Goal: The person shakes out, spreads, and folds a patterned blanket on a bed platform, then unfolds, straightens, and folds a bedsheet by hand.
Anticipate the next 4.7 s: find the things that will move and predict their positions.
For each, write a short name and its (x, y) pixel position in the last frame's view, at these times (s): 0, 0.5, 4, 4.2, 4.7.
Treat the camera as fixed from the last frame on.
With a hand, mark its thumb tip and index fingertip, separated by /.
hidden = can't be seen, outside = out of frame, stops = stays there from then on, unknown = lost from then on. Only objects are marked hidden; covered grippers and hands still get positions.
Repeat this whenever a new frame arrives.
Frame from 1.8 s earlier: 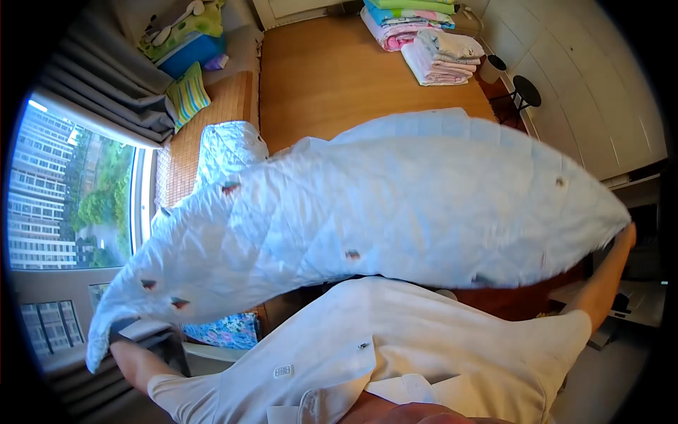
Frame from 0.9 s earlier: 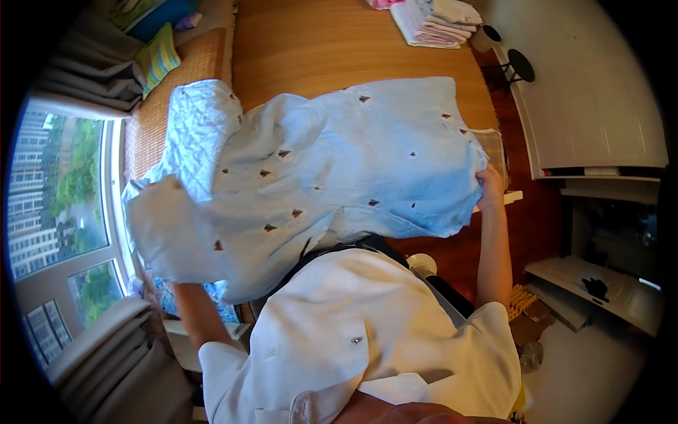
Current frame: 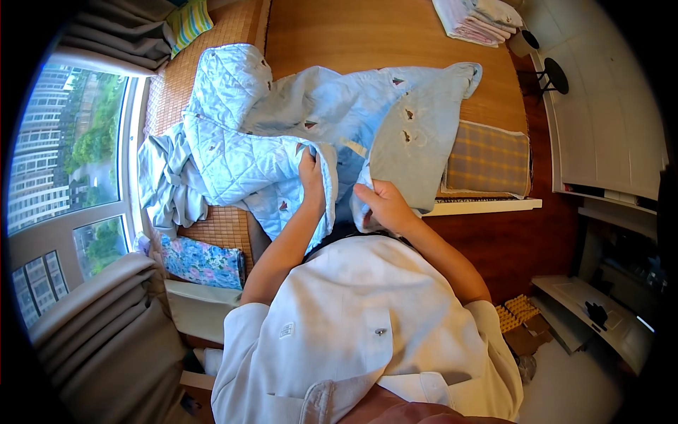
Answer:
light blue patterned quilted blanket: (323, 132) (325, 130) (375, 55) outside hidden
left hand: (324, 149)/(328, 148) (343, 151)/(340, 150) (91, 83)/(94, 84) unknown
right hand: (357, 188)/(355, 201) (351, 195)/(352, 206) (551, 31)/(549, 32) unknown

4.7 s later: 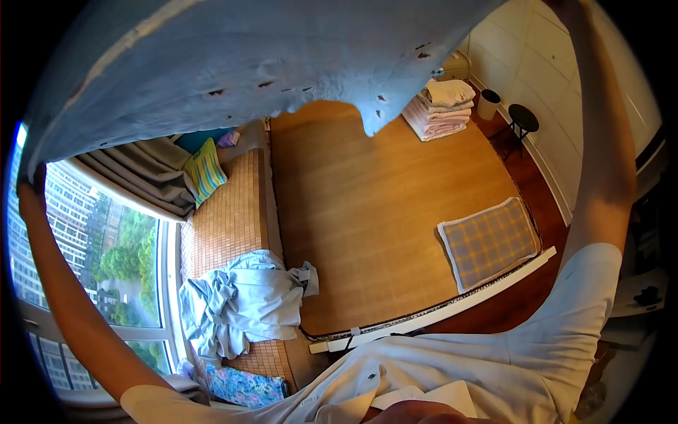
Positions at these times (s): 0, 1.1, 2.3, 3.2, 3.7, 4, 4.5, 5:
light blue patterned quilted blanket: (265, 58) (387, 251) (397, 262) (410, 260) (386, 267) (388, 266) (387, 259) (389, 252)
left hand: (29, 163)/(30, 156) (266, 365)/(265, 368) (275, 357)/(284, 354) (280, 373)/(281, 372) (267, 370)/(268, 370) (289, 382)/(287, 382) (350, 359)/(348, 362) (426, 315)/(423, 318)

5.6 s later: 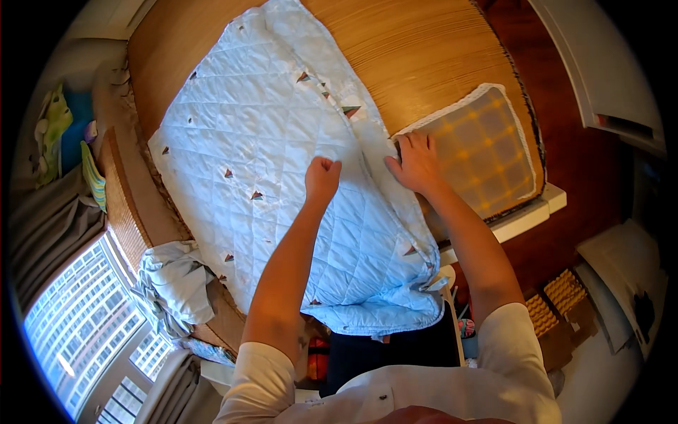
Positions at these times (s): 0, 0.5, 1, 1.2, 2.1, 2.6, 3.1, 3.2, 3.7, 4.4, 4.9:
light blue patterned quilted blanket: (286, 175) (295, 174) (295, 163) (287, 160) (289, 162) (294, 158) (289, 153) (287, 152) (293, 154) (290, 165) (297, 191)
left hand: (338, 163)/(330, 167) (301, 66)/(289, 71) (278, 57)/(272, 64) (247, 48)/(249, 51) (302, 36)/(299, 47) (293, 20)/outside outside/(251, 4) outside/(253, 2) (299, 0)/(302, 6) (355, 267)/(352, 263) (364, 331)/(360, 320)
right hand: (394, 158)/(402, 142) (384, 155)/(390, 141) (387, 161)/(392, 144) (386, 161)/(391, 143) (383, 160)/(388, 143) (385, 161)/(391, 146) (385, 162)/(391, 147) (384, 162)/(390, 147) (386, 161)/(392, 146) (384, 154)/(390, 141) (409, 216)/(416, 208)

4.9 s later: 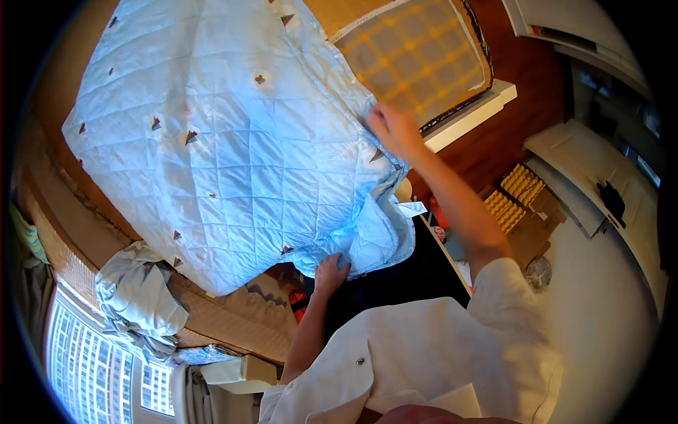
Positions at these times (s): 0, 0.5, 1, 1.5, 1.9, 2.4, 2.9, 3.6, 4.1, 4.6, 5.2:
light blue patterned quilted blanket: (228, 138) (223, 146) (235, 140) (236, 145) (243, 153) (238, 165) (184, 206) (189, 291) (195, 287) (189, 285) (194, 279)
left hand: (347, 264)/(338, 254) (363, 280)/(355, 258) (365, 280)/(362, 267) (368, 282)/(361, 274) (369, 264)/(360, 254) (375, 281)/(377, 264) (350, 338)/(354, 314) (332, 336)/(318, 330) (373, 339)/(373, 328) (395, 337)/(398, 333) (298, 271)/(292, 266)
right hand: (369, 119)/(374, 110) (381, 138)/(390, 142) (413, 125)/(419, 122) (356, 104)/(366, 102) (402, 153)/(415, 144) (383, 222)/(388, 214) (333, 325)/(325, 298) (380, 314)/(372, 306) (387, 302)/(382, 301) (406, 305)/(399, 304) (413, 390)/(395, 365)

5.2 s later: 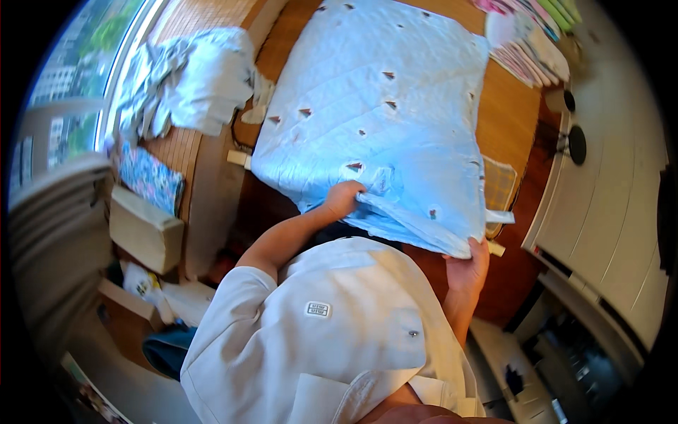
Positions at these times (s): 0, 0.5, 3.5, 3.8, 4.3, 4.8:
light blue patterned quilted blanket: (376, 122) (360, 134) (356, 109) (351, 111) (367, 130) (392, 104)
left hand: (359, 200)/(363, 193) (261, 190)/(259, 189) (122, 126)/(122, 122) (114, 129)/(115, 124) (112, 140)/(113, 135) (112, 79)/(118, 87)
right hand: (475, 239)/(471, 222) (560, 257)/(550, 233) (511, 269)/(509, 264) (502, 268)/(500, 263) (521, 264)/(518, 258) (559, 187)/(555, 182)

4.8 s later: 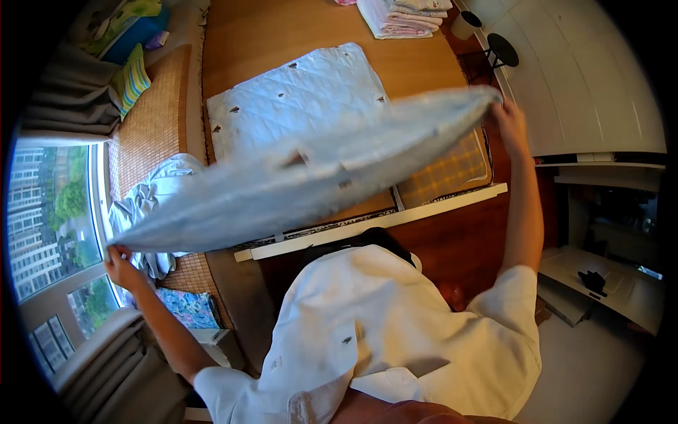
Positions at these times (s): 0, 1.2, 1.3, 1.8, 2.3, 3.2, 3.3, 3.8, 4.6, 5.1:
light blue patterned quilted blanket: (312, 154) (413, 219) (417, 221) (370, 154) (310, 134) (318, 133) (315, 135) (338, 155) (329, 162) (339, 150)
left hand: (108, 247)/(117, 251) (122, 366)/(120, 365) (139, 361)/(133, 366) (134, 308)/(138, 305) (163, 197)/(166, 199) (202, 150)/(205, 156) (197, 151)/(202, 156) (223, 157)/(227, 165) (278, 245)/(279, 248) (255, 258)/(258, 261)
right hand: (495, 103)/(489, 101) (587, 188)/(586, 184) (589, 190)/(586, 185) (546, 127)/(541, 123) (458, 55)/(458, 59) (397, 53)/(397, 55) (389, 52)/(390, 56) (382, 66)/(387, 63) (451, 153)/(452, 156) (445, 152)/(443, 150)

